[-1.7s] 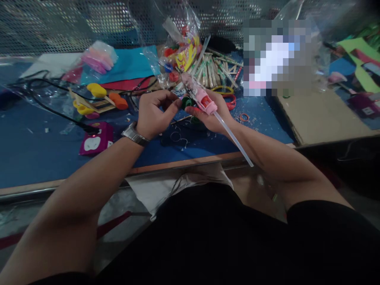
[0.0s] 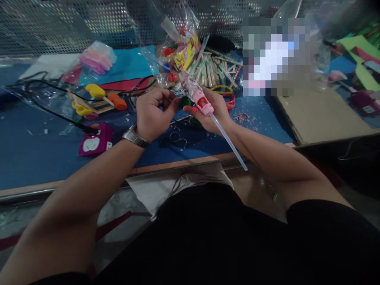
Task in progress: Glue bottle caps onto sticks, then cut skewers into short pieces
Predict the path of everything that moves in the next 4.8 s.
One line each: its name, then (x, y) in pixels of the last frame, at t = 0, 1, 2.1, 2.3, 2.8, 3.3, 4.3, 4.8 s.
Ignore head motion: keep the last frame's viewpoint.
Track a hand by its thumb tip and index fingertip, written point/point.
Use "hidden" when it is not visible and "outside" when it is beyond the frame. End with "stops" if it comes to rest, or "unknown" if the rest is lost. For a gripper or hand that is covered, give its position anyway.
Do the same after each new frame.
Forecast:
left hand: (183, 97)/(175, 104) (185, 112)/(180, 103) (185, 113)/(179, 106) (185, 114)/(179, 107) (184, 112)/(179, 104) (184, 111)/(178, 108) stops
right hand: (177, 112)/(187, 99) (183, 109)/(195, 105) (185, 111)/(189, 103) (183, 110)/(198, 109) (183, 109)/(191, 103) (179, 112)/(193, 105) (177, 110)/(194, 103) (180, 109)/(194, 103)

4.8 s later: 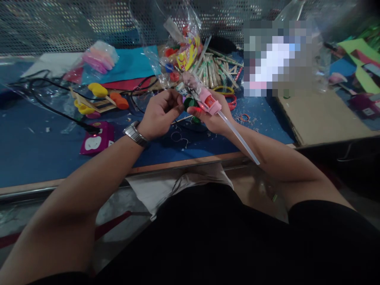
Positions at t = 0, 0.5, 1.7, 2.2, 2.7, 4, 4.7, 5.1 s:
pink hot glue gun: (202, 95) (202, 95) (206, 91) (205, 91) (202, 94) (209, 91) stops
left hand: (188, 109)/(181, 107) (186, 109)/(180, 103) (189, 114)/(183, 109) (185, 109)/(185, 95) (186, 107)/(189, 100) (186, 109)/(184, 102) (189, 116)/(183, 104) (190, 116)/(183, 106)
right hand: (182, 109)/(196, 103) (179, 109)/(194, 102) (186, 105)/(200, 102) (185, 102)/(194, 101) (184, 105)/(195, 104) (188, 100)/(193, 99) (186, 105)/(192, 102) (186, 104)/(191, 104)

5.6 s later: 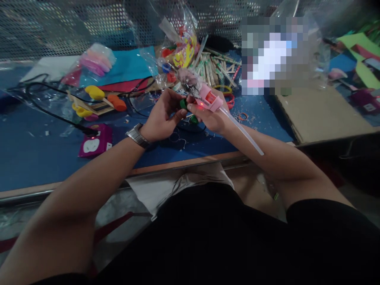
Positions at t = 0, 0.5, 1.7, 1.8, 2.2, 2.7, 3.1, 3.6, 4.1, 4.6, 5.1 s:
pink hot glue gun: (204, 93) (204, 92) (203, 93) (202, 94) (203, 93) (202, 92) (211, 84) (210, 82) (211, 86) (213, 86) (210, 88)
green bottle cap: (183, 104) (183, 102) (180, 100) (180, 100) (180, 100) (181, 101) (184, 104) (182, 102) (172, 91) (170, 90) (168, 90)
left hand: (186, 117)/(182, 102) (185, 118)/(181, 98) (183, 109)/(183, 98) (183, 107)/(184, 100) (184, 111)/(184, 98) (185, 113)/(185, 99) (187, 116)/(185, 100) (187, 117)/(181, 97) (173, 99)/(173, 88) (172, 97)/(171, 83) (168, 99)/(171, 86)
right hand: (181, 102)/(190, 103) (183, 102)/(191, 101) (182, 104)/(190, 103) (182, 107)/(190, 103) (182, 105)/(191, 103) (183, 105)/(193, 99) (189, 93)/(200, 93) (190, 92)/(198, 92) (186, 90)/(195, 99) (193, 87)/(200, 97) (196, 96)/(202, 101)

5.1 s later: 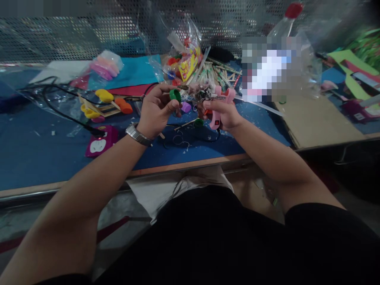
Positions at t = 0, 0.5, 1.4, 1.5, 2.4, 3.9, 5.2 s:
left hand: (175, 104)/(177, 92) (181, 111)/(176, 102) (179, 109)/(182, 105) (179, 109)/(182, 104) (177, 108)/(180, 100) (176, 109)/(176, 97) (175, 107)/(171, 98)
right hand: (201, 102)/(206, 107) (197, 106)/(202, 111) (196, 108)/(201, 110) (197, 108)/(200, 109) (197, 107)/(196, 107) (197, 107)/(203, 110) (198, 110)/(206, 112)

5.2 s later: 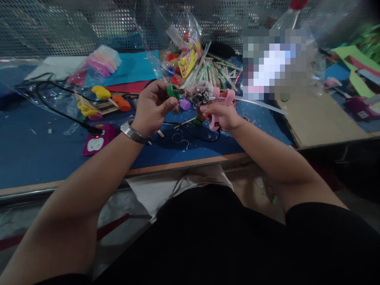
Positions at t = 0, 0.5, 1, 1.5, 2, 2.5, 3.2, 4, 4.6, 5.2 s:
green bottle cap: (173, 92) (172, 91) (171, 90) (169, 88) (168, 87) (167, 86) (166, 85) (166, 85) (167, 85) (169, 87)
left hand: (174, 105)/(170, 95) (172, 102)/(170, 93) (173, 99)/(169, 94) (168, 99)/(168, 91) (166, 96)/(167, 89) (164, 95)/(166, 90) (163, 93)/(164, 86) (160, 93)/(163, 86) (161, 91)/(165, 85) (162, 93)/(168, 89)

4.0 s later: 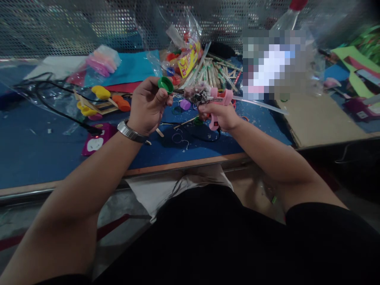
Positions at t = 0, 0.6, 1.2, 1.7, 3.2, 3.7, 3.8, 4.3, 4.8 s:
pink hot glue gun: (211, 95) (212, 94) (212, 93) (212, 94) (213, 94) (215, 89) (214, 89) (201, 100) (204, 96)
green bottle cap: (166, 85) (167, 86) (169, 87) (170, 89) (175, 94) (176, 93) (175, 93) (166, 84) (172, 91)
left hand: (160, 93)/(163, 86) (161, 91)/(165, 86) (162, 93)/(168, 89) (168, 95)/(171, 91) (173, 99)/(174, 100) (178, 100)/(176, 98) (178, 99)/(174, 97) (170, 91)/(164, 88) (175, 96)/(172, 93)
right hand: (196, 107)/(207, 111) (195, 104)/(206, 109) (197, 104)/(208, 109) (199, 104)/(207, 108) (198, 104)/(207, 110) (197, 97)/(203, 100) (192, 101)/(199, 101) (195, 123)/(197, 111) (197, 118)/(202, 107)

